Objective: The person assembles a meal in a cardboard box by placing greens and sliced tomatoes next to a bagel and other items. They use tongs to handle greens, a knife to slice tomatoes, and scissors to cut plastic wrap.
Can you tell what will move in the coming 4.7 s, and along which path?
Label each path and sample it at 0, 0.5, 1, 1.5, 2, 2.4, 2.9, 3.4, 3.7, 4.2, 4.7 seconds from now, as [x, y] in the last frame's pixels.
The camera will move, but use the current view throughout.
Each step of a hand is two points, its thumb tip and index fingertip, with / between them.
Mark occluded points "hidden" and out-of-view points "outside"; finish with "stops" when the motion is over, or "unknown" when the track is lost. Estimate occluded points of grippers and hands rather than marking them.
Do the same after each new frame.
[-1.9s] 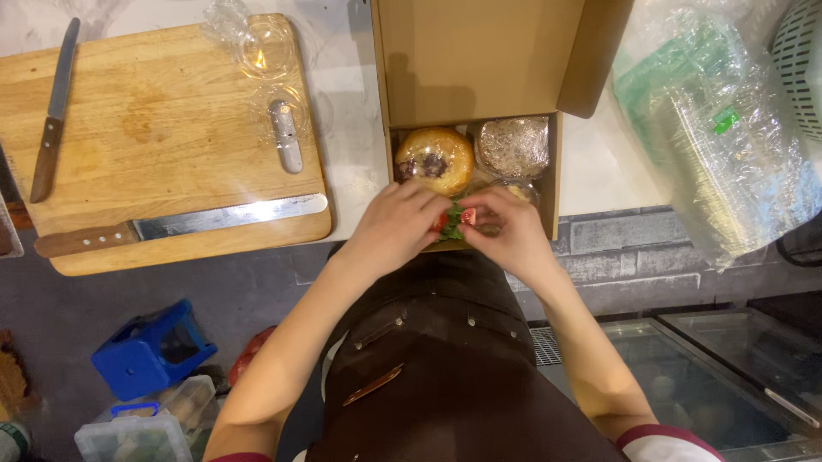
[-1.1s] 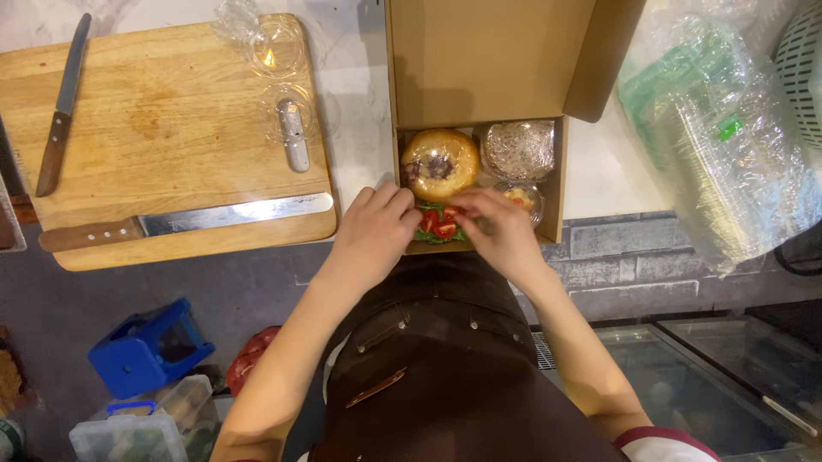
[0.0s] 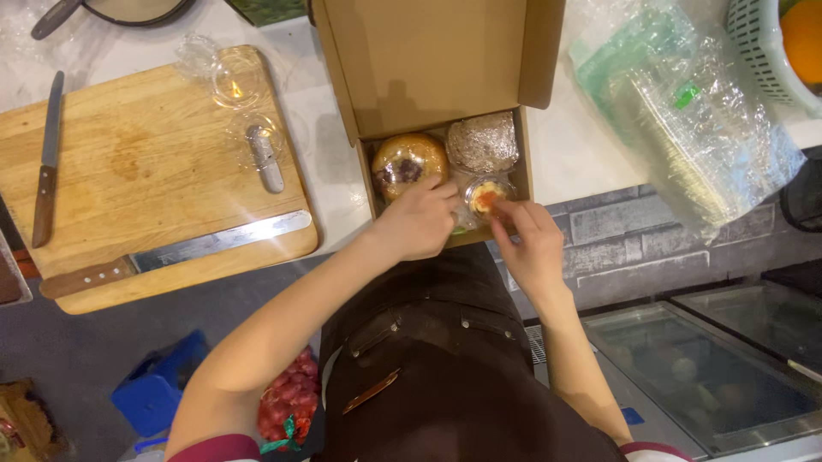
small wooden-handled knife: [49, 160] [49, 160] [49, 160] [49, 160] [49, 160] [49, 160] [49, 160] [49, 160] [49, 160] [33, 175] [53, 217]
strawberry: hidden hidden hidden hidden hidden hidden outside outside [103, 279] [110, 189] [121, 180]
green strawberry top: hidden hidden hidden hidden hidden hidden hidden outside [127, 283] [125, 183] [132, 174]
left hand: [447, 229]/[434, 228] [385, 208]/[410, 188] [91, 332]/[102, 313] outside outside outside outside outside outside [40, 228]/[34, 214] [46, 257]/[42, 252]
right hand: [495, 219]/[500, 205] [506, 213]/[515, 197] [333, 254]/[335, 243] [161, 239]/[147, 227] unknown

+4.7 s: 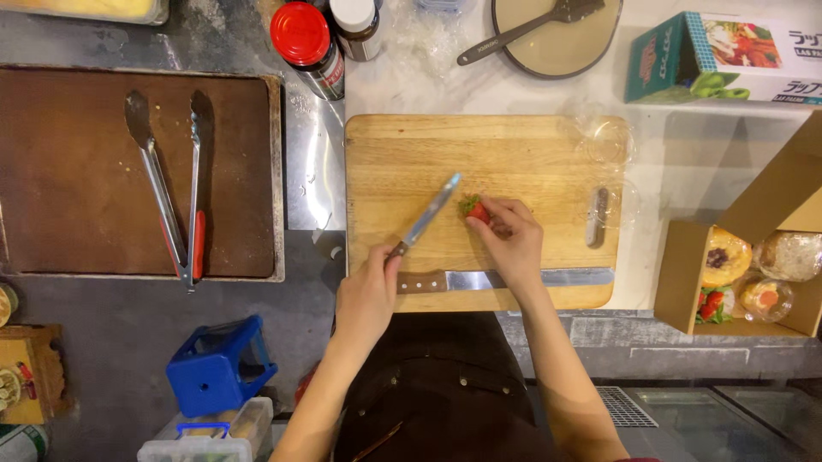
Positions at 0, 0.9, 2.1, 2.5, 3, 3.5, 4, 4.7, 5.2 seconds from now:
small wooden-handled knife: [419, 227] [434, 243] [399, 214] [465, 184] [448, 164] [481, 239] [490, 247] [488, 249] [493, 235]
strawberry: [477, 212] [481, 213] [494, 219] [570, 287] [548, 251] [508, 202] [512, 200] stops
green strawberry top: [467, 204] [472, 203] [463, 159] stops
left hand: [399, 260]/[389, 252] [414, 279]/[405, 264] [387, 240]/[381, 232] [433, 215]/[435, 195] [420, 188]/[416, 172] [463, 264]/[451, 248] [477, 271]/[468, 254] [464, 286]/[467, 252] [464, 284]/[467, 247]
right hand: [471, 221]/[482, 197] [475, 220]/[485, 197] [493, 234]/[502, 207] [562, 305]/[580, 276] [542, 267]/[557, 247] [504, 214]/[513, 196] [517, 208]/[524, 197] stops

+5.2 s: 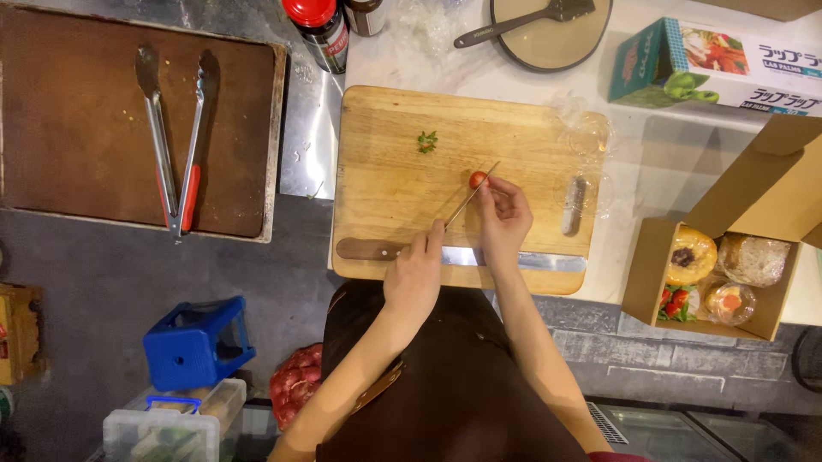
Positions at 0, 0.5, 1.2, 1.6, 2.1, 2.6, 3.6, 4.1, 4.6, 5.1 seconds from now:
small wooden-handled knife: [456, 213] [448, 216] [386, 159] [409, 124] stops
strawberry: [478, 180] [479, 177] [492, 198] [549, 275] [667, 311] [661, 305] [661, 302] [658, 310] [663, 311] [664, 306]
strawberry half: hidden hidden [450, 179] [445, 169] [487, 194] [645, 304] [663, 291] [663, 299] [663, 307] [669, 303]
left hand: [425, 263]/[430, 224] [420, 263]/[426, 226] [365, 203]/[371, 165] [441, 181]/[468, 153] [509, 219]/[517, 189] [659, 321]/[669, 300] [673, 298]/[680, 286] [655, 312]/[666, 299] [661, 304]/[671, 296] [655, 309]/[668, 296]
right hand: [483, 189]/[488, 179] [484, 189]/[490, 179] [487, 208]/[501, 188] [555, 290]/[568, 274] [678, 324]/[681, 309] [665, 308]/[665, 297] [664, 305]/[664, 294] [665, 309]/[666, 300] [669, 314]/[676, 300] [662, 316]/[670, 298]

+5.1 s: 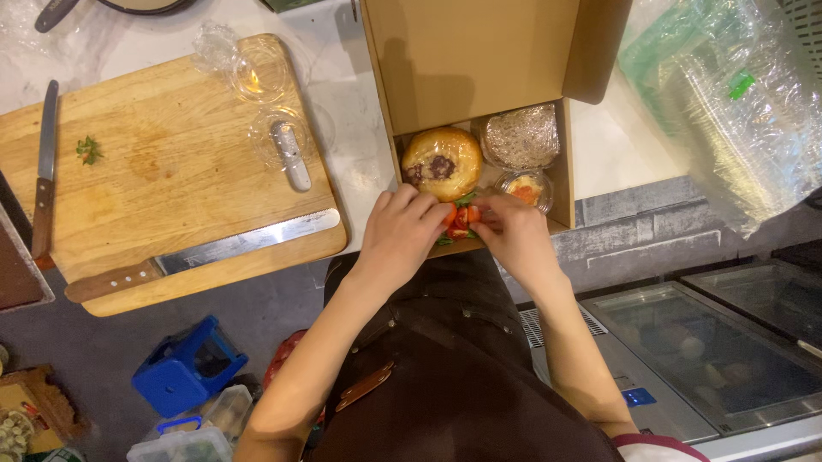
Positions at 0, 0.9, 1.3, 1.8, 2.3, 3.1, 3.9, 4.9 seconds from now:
strawberry: [473, 214] [474, 217] [477, 221] [437, 237] [433, 240] [442, 243] hidden [423, 247]
left hand: [440, 229]/[445, 209] [428, 229]/[437, 220] [386, 245]/[403, 228] [390, 248]/[405, 236] [392, 251]/[407, 237] [422, 262]/[432, 244] [433, 234]/[445, 219] [253, 285]/[250, 267]
right hand: [475, 226]/[475, 202] [483, 221]/[479, 201] [475, 229]/[472, 206] [451, 237]/[450, 225] [443, 235]/[451, 230] [508, 241]/[518, 224] [502, 230]/[510, 216] [452, 232]/[455, 211]

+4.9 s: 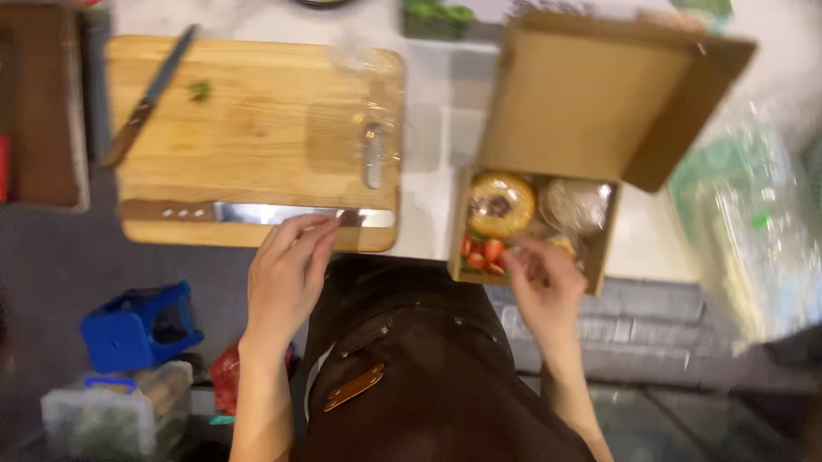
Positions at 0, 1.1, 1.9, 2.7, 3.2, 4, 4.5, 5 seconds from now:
left hand: [331, 240]/[334, 224] outside outside outside outside outside outside outside
right hand: [506, 256]/[515, 239] [3, 252]/[31, 264] outside outside outside outside outside outside

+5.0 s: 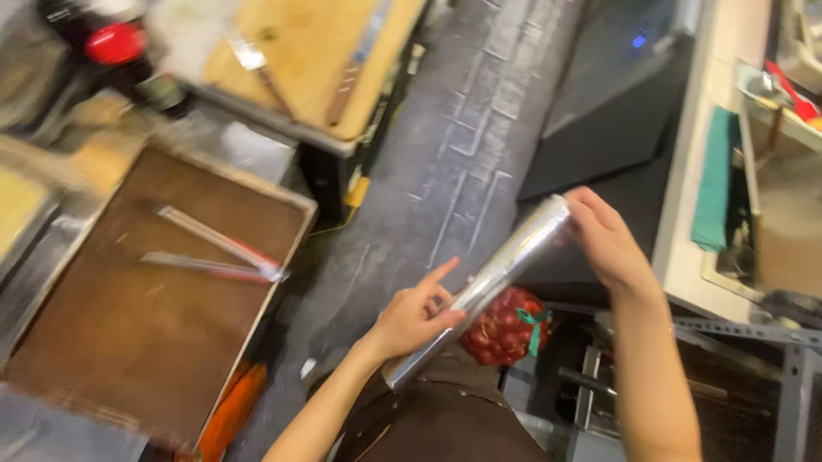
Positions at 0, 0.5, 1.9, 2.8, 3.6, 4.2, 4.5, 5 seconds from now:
aluminum foil roll: [478, 290] [566, 120] outside outside outside outside outside outside
left hand: [459, 314]/[455, 257] [546, 120]/[551, 113] outside outside outside outside outside outside
right hand: [570, 198]/[557, 202] [592, 99]/[567, 100] outside outside outside outside outside outside

